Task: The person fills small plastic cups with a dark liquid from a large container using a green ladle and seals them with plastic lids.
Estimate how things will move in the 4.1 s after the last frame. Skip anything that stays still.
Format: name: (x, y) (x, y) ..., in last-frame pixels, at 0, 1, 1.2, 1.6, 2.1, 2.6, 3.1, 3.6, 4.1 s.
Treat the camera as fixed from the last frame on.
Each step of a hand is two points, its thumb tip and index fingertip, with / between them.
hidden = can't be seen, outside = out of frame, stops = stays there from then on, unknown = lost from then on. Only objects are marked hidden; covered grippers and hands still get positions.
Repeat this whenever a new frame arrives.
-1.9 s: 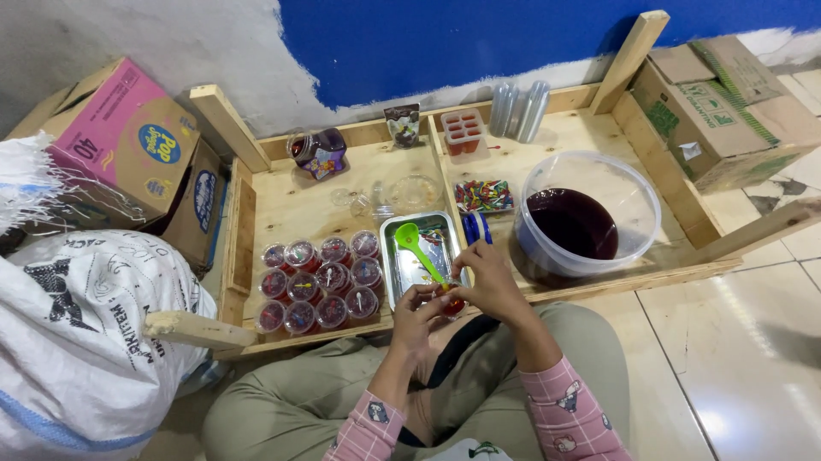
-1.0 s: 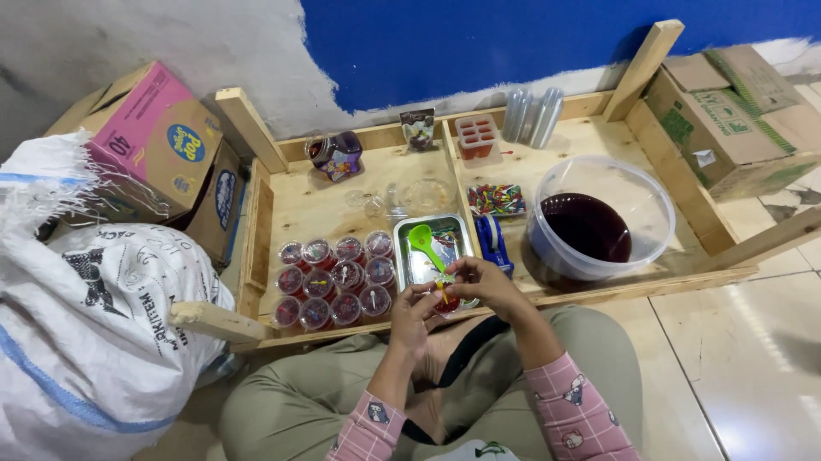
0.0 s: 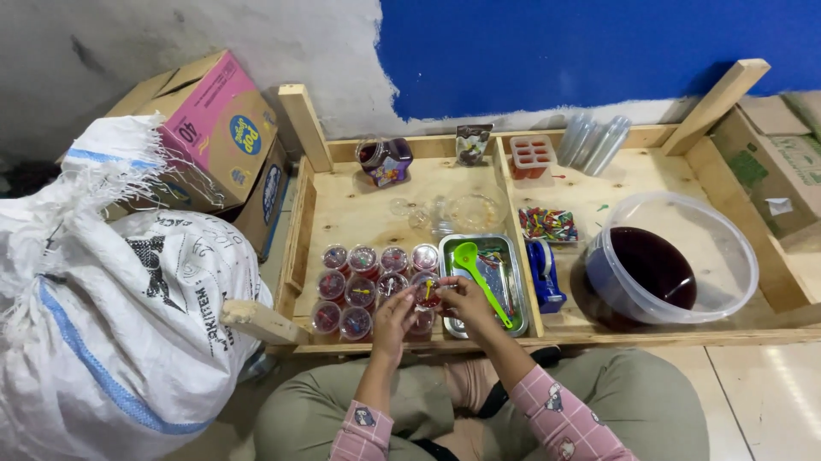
filled plastic cup with yellow mini spoon on lid: (427, 291) (397, 257) (397, 258) (396, 256) (395, 252) stops
small clear plastic cup with hinged lid: (418, 219) (418, 219) (418, 219) (418, 219) (423, 216) (419, 216) (448, 260) (474, 308) (473, 307)
left hand: (411, 294)/(411, 285) (387, 265)/(361, 254) (387, 265)/(367, 251) (400, 240)/(397, 232) (414, 206)/(404, 213) (413, 201)/(392, 206) (449, 249)/(438, 237) (455, 284)/(472, 283) (454, 290)/(468, 285)
right hand: (437, 291)/(439, 283) (404, 253)/(407, 249) (402, 255)/(406, 251) (419, 243)/(422, 242) (431, 231)/(427, 229) (427, 226)/(416, 214) (456, 288)/(447, 279) (495, 301)/(495, 296) (490, 310)/(501, 306)

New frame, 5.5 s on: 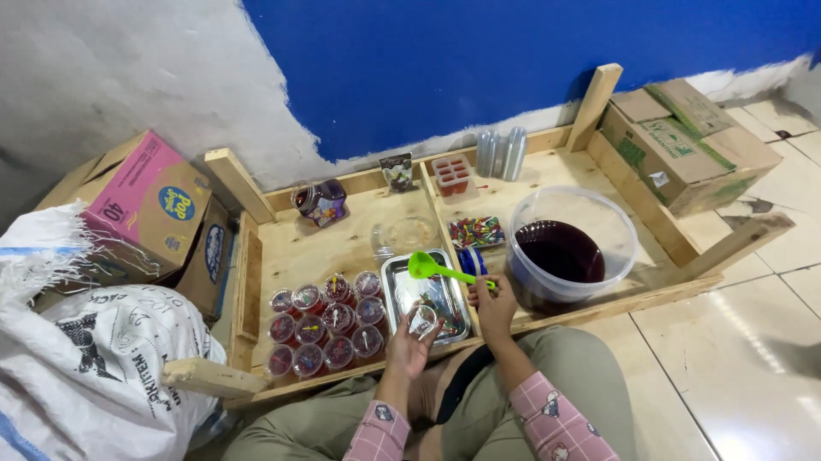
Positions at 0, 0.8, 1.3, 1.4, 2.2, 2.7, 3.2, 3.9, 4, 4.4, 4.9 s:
small clear plastic cup with hinged lid: (423, 321) (451, 305) (452, 306) (451, 305) (452, 304) (451, 305) (453, 305) (452, 303) (451, 303) (452, 303) (446, 310)
green plastic ladle: (450, 273) (571, 239) (561, 262) (560, 262) (556, 249) (565, 270) (560, 249) (566, 262) (570, 259) (578, 258) (600, 248)
left hand: (401, 314)/(417, 305) (425, 296)/(445, 290) (425, 293)/(445, 289) (425, 293)/(446, 289) (423, 293)/(444, 286) (422, 295)/(443, 289) (423, 294)/(445, 288) (422, 294)/(443, 286) stops
right hand: (480, 279)/(480, 280) (574, 242)/(575, 233) (555, 268)/(557, 262) (553, 267)/(555, 265) (557, 269)/(552, 257) (562, 257)/(560, 261) (560, 254)/(558, 246) (568, 238)/(570, 252) (576, 232)/(572, 249) (606, 231)/(599, 243) (662, 233)/(636, 241)

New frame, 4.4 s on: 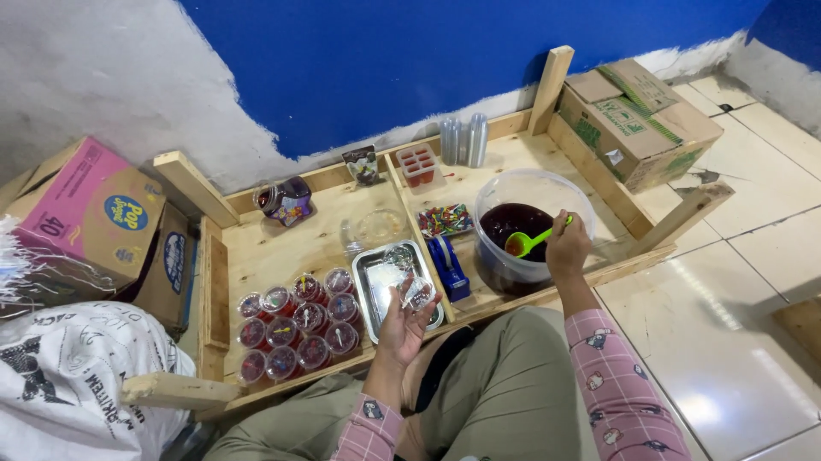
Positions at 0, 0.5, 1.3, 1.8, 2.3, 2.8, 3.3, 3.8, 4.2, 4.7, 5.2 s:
small clear plastic cup with hinged lid: (418, 295) (412, 302) (408, 302) stops
green plastic ladle: (538, 238) (557, 226) (462, 262) (439, 280) (438, 290) (429, 308) (532, 222) (532, 234) (534, 243) (561, 238) (544, 232)
right hand: (563, 210)/(557, 222) (613, 207)/(591, 217) (522, 228)/(499, 246) (483, 268)/(464, 279) (467, 313)/(459, 307) (451, 348)/(446, 331) (600, 226)/(575, 227) (539, 229)/(543, 230) (549, 226)/(551, 233) (608, 218)/(591, 229) (613, 210)/(589, 226)

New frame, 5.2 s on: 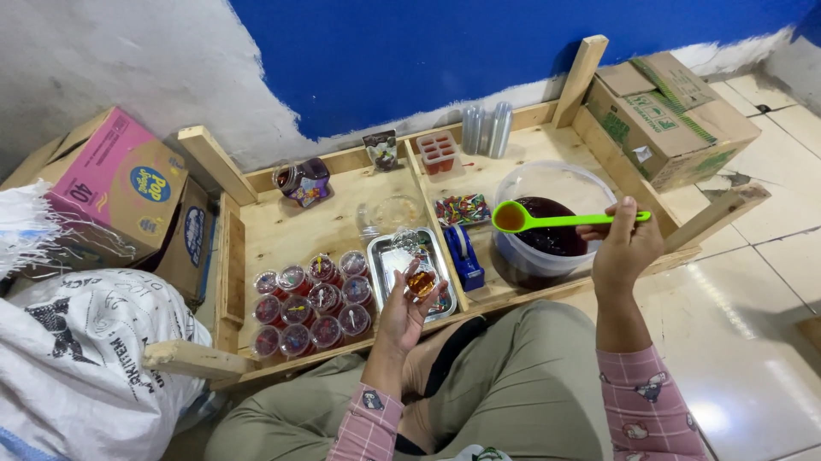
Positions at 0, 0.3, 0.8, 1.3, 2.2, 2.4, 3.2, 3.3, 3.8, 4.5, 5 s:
green plastic ladle: (564, 220) (515, 237) (474, 256) (467, 258) (449, 285) (443, 291) (471, 265) (486, 249) (549, 217) (548, 232) (564, 221)
right hand: (638, 200)/(611, 216) (581, 209)/(557, 228) (522, 236)/(506, 255) (508, 256)/(494, 269) (462, 320)/(464, 310) (454, 337)/(460, 329) (529, 273)/(507, 276) (555, 252)/(535, 256) (551, 224)/(552, 221) (573, 224)/(567, 228) (624, 214)/(605, 218)

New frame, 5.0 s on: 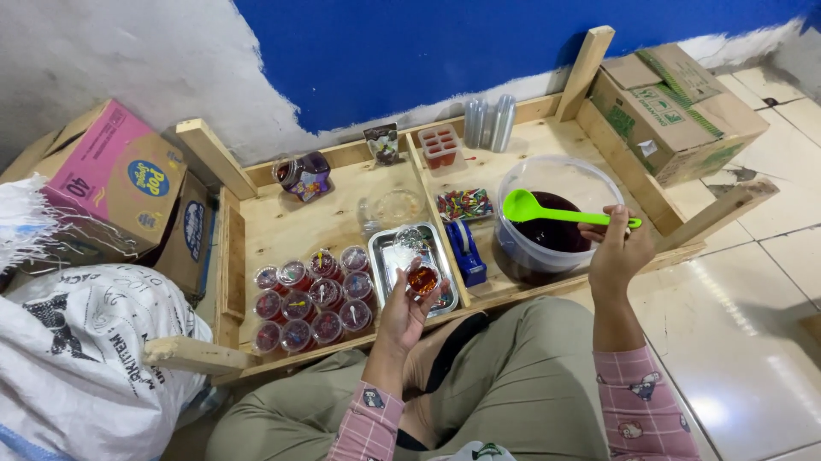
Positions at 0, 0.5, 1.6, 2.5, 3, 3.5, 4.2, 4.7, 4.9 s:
small clear plastic cup with hinged lid: (422, 279) (423, 280) (425, 281) (423, 278) (422, 278) (412, 280) (403, 286) (412, 292) (417, 294)
green plastic ladle: (567, 215) (556, 226) (520, 241) (462, 266) (459, 273) (455, 264) (421, 261) (409, 265) (402, 264)
left hand: (396, 269)/(416, 259) (396, 270)/(416, 259) (397, 270)/(417, 260) (396, 266)/(420, 261) (397, 269)/(423, 263) (385, 269)/(410, 265) (376, 276)/(401, 275) (388, 278)/(410, 273) (395, 278)/(416, 274)
right hand: (628, 208)/(609, 212) (571, 217)/(572, 218) (581, 229)/(563, 237) (497, 286)/(492, 286) (489, 316)/(491, 303) (498, 272)/(492, 274) (447, 265)/(449, 259) (438, 266)/(435, 256) (447, 252)/(425, 250)

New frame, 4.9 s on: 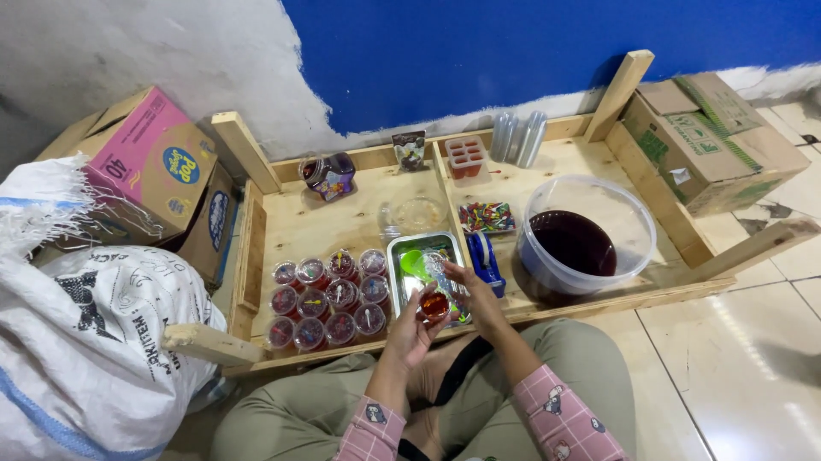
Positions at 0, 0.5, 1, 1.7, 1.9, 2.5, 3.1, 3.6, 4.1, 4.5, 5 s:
left hand: (413, 287)/(433, 285) (413, 285)/(434, 284) (414, 288)/(427, 282) (413, 289)/(423, 275) (415, 290)/(426, 278) (420, 289)/(426, 277) (429, 292)/(421, 288) (425, 295)/(418, 291) stops
right hand: (467, 266)/(445, 261) (453, 281)/(444, 295) (435, 307)/(441, 298) (438, 300)/(442, 298) (437, 301)/(441, 301) (441, 302)/(446, 304) (445, 295)/(451, 298) (435, 299)/(447, 301) (440, 283)/(442, 289) (438, 289)/(435, 281) (437, 294)/(437, 283)

